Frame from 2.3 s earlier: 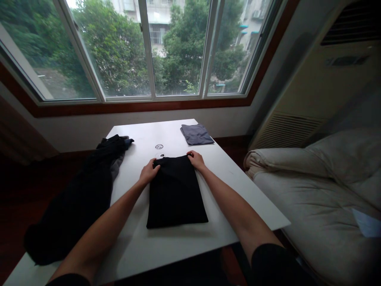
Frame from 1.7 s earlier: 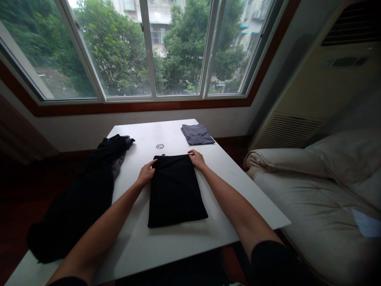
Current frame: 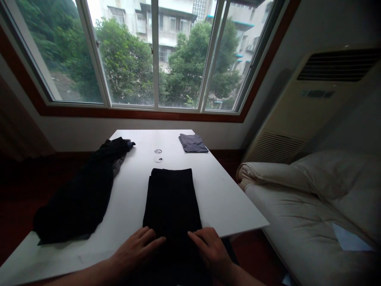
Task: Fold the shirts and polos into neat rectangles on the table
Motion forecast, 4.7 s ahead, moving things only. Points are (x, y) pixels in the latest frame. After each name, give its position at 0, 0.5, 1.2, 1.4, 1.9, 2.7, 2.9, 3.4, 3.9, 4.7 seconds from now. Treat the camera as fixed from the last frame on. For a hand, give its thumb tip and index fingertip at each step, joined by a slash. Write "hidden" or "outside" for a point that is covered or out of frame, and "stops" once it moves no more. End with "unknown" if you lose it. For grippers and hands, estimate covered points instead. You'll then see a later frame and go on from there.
folded black shirt: (172, 207) (172, 203) (186, 188) (194, 197) (196, 135) (192, 143) stops
left hand: (152, 250)/(165, 239) (148, 244)/(158, 239) (154, 169)/(156, 170) (164, 151)/(164, 155) (189, 108)/(186, 111) (184, 161)/(187, 159) (184, 170)/(186, 166) (182, 173)/(185, 167) (175, 166)/(177, 164) (176, 167)/(178, 167)
right hand: (200, 244)/(188, 236) (198, 227)/(191, 227) (223, 170)/(218, 170) (236, 156)/(230, 156) (216, 112)/(217, 112) (204, 152)/(201, 152) (189, 160)/(187, 160) (182, 163)/(180, 162) stops

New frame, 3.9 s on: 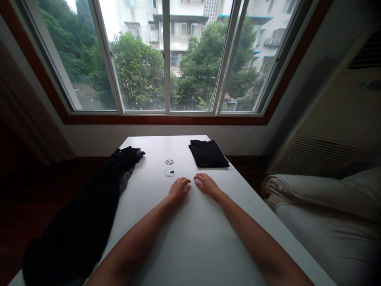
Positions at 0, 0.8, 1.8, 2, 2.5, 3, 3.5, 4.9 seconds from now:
black polo with white-striped sleeve: (85, 216) (85, 216) (85, 216) (85, 216) (85, 216) (85, 216) (85, 216) (141, 203)
left hand: (189, 186)/(192, 183) (190, 187)/(192, 186) (191, 189)/(193, 185) (191, 189)/(193, 186) (175, 178)/(176, 175) (174, 178)/(173, 175) (174, 179)/(174, 175) (196, 204)/(197, 200)

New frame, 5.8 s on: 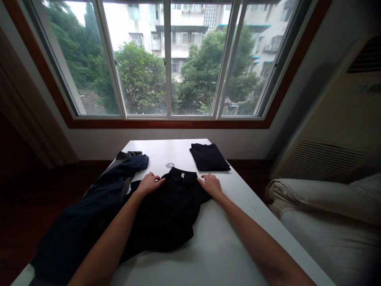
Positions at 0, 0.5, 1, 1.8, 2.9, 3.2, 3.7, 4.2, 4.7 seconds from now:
black polo with white-striped sleeve: (167, 213) (167, 216) (173, 204) hidden (167, 227) (171, 229) (169, 226) (170, 218) (171, 217)
left hand: (164, 180)/(160, 180) (167, 184)/(167, 186) (172, 176)/(174, 163) unknown
right hand: (198, 179)/(202, 178) (195, 185)/(196, 184) (204, 170)/(213, 168) unknown

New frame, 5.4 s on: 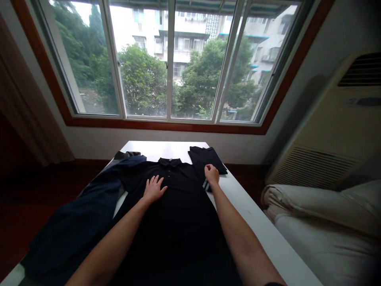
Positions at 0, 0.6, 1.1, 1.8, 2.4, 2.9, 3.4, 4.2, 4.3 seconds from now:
black polo with white-striped sleeve: (170, 221) (168, 220) (168, 220) (168, 219) (168, 219) (168, 219) (170, 221) (162, 213) (163, 213)
left hand: (167, 187)/(163, 179) (197, 228)/(202, 208) (201, 236)/(206, 215) (202, 239)/(208, 215) (213, 281)/(226, 248) (213, 272)/(224, 248) unknown
right hand: (207, 168)/(206, 168) (213, 173)/(214, 172) (211, 166)/(212, 167) (211, 171)/(210, 170) (207, 165)/(206, 164) (190, 172)/(188, 171) (184, 180)/(183, 174) (163, 185)/(166, 177) (164, 186)/(166, 178)

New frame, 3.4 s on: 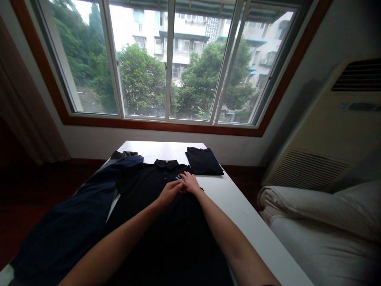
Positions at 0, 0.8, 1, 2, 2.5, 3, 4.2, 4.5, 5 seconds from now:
black polo with white-striped sleeve: (166, 221) (158, 213) (159, 213) (159, 219) (162, 220) (163, 210) (161, 207) stops
right hand: (181, 180)/(180, 174) (160, 185)/(162, 177) (160, 186)/(163, 178) (175, 173)/(175, 171) (178, 180)/(180, 174) (177, 172)/(180, 167) (185, 164)/(187, 162) (187, 164)/(187, 163) (189, 167)/(190, 167)

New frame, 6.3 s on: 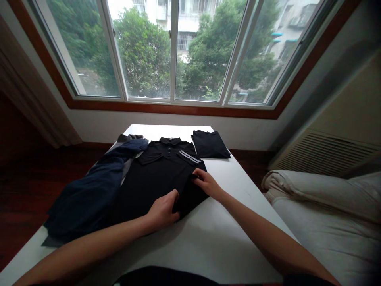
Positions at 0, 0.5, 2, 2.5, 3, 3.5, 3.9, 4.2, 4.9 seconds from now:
black polo with white-striped sleeve: (160, 186) (166, 185) (162, 184) (165, 183) stops
left hand: (177, 214)/(178, 203) (141, 219)/(151, 217) (149, 224)/(156, 207) (137, 223)/(145, 223) (139, 220)/(149, 222) (144, 215)/(149, 215) (150, 215)/(152, 212) (147, 216)/(154, 218) (135, 214)/(143, 210)
right hand: (191, 179)/(193, 180) (209, 189)/(212, 193) (207, 191)/(204, 191) stops

